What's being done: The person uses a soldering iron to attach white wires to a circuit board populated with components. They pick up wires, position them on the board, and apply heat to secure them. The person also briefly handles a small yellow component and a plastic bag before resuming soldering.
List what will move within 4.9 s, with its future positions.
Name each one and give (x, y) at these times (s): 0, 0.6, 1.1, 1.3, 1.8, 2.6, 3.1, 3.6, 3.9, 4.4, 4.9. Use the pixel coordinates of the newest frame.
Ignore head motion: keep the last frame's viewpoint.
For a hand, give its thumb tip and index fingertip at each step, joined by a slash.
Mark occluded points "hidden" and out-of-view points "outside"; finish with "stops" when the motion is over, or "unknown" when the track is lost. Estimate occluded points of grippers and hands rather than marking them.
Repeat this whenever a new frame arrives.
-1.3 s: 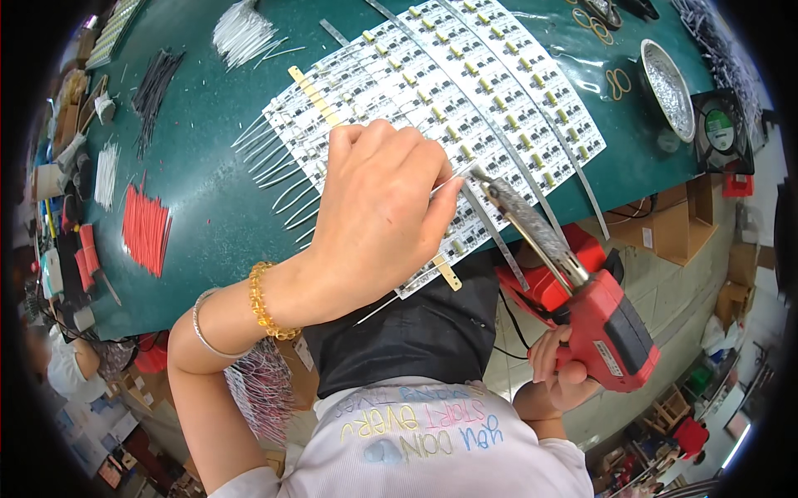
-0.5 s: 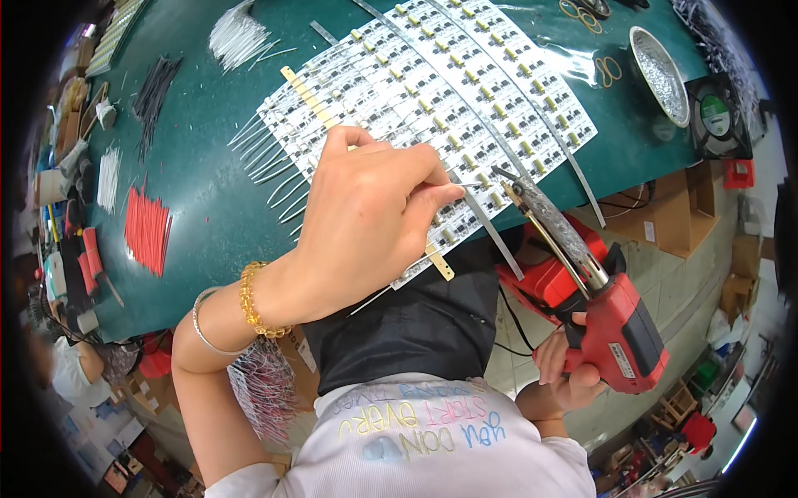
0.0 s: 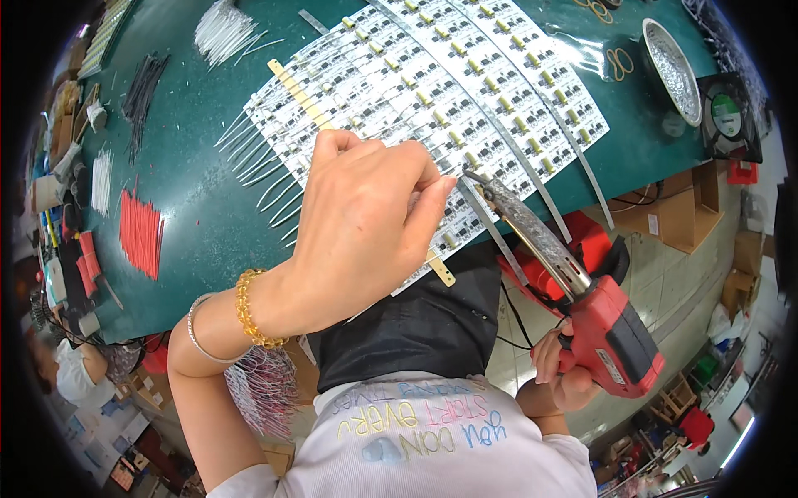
red soldering gun: (596, 309) (593, 309) (598, 309) (610, 313) (610, 322) (608, 320) (601, 323) (605, 322) (602, 321) (597, 330) (609, 319)
short white wire: hidden hidden hidden hidden (458, 195) (458, 190) (471, 202) (468, 203) (468, 203) (474, 209) hidden
right hand: (578, 390)/(564, 316) (567, 382)/(570, 311) (577, 384)/(578, 311) (594, 395)/(584, 307) (596, 407)/(584, 315) (590, 409)/(578, 316) (590, 405)/(573, 324) (589, 400)/(578, 326) (592, 400)/(583, 318) (579, 406)/(570, 338) (594, 401)/(583, 315)

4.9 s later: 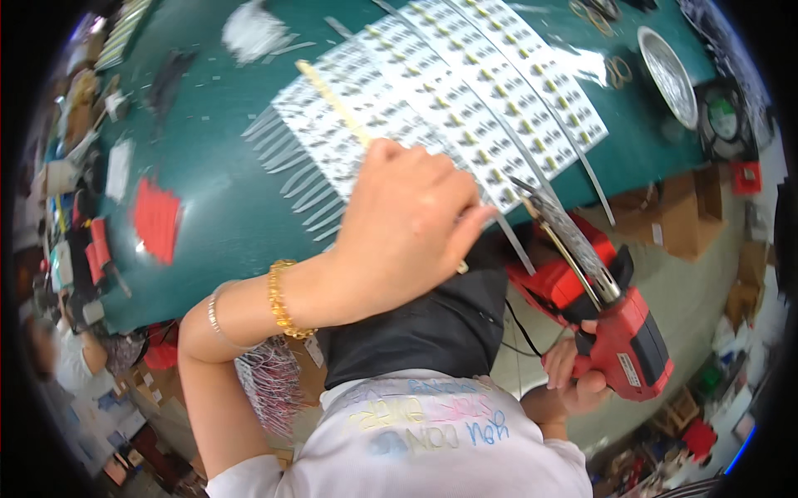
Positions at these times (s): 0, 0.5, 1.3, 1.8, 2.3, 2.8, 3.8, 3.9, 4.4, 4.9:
red soldering gun: (614, 314) (611, 293) (605, 330) (594, 334) (599, 333) (597, 334) (643, 282) (646, 279) (640, 262) (598, 270)
long grey metal strip: (481, 101) (481, 101) (481, 101) (481, 101) (481, 101) (481, 101) (481, 101) (481, 101) (481, 101) (466, 120)
left hand: (473, 211)/(463, 210) (304, 52)/(302, 44) (479, 216)/(482, 213) (477, 216)/(479, 215) (475, 216)/(478, 215) (476, 217)/(482, 215) (476, 225)/(484, 214) (474, 225)/(488, 196) (464, 216)/(488, 164) (455, 202)/(476, 126)
right hand: (600, 393)/(588, 312) (600, 366)/(590, 306) (594, 404)/(581, 329) (578, 398)/(573, 347) (580, 402)/(579, 335) (574, 401)/(571, 347) (578, 299)/(614, 265) (579, 295)/(616, 258) (577, 277)/(602, 251) (533, 273)/(541, 261)

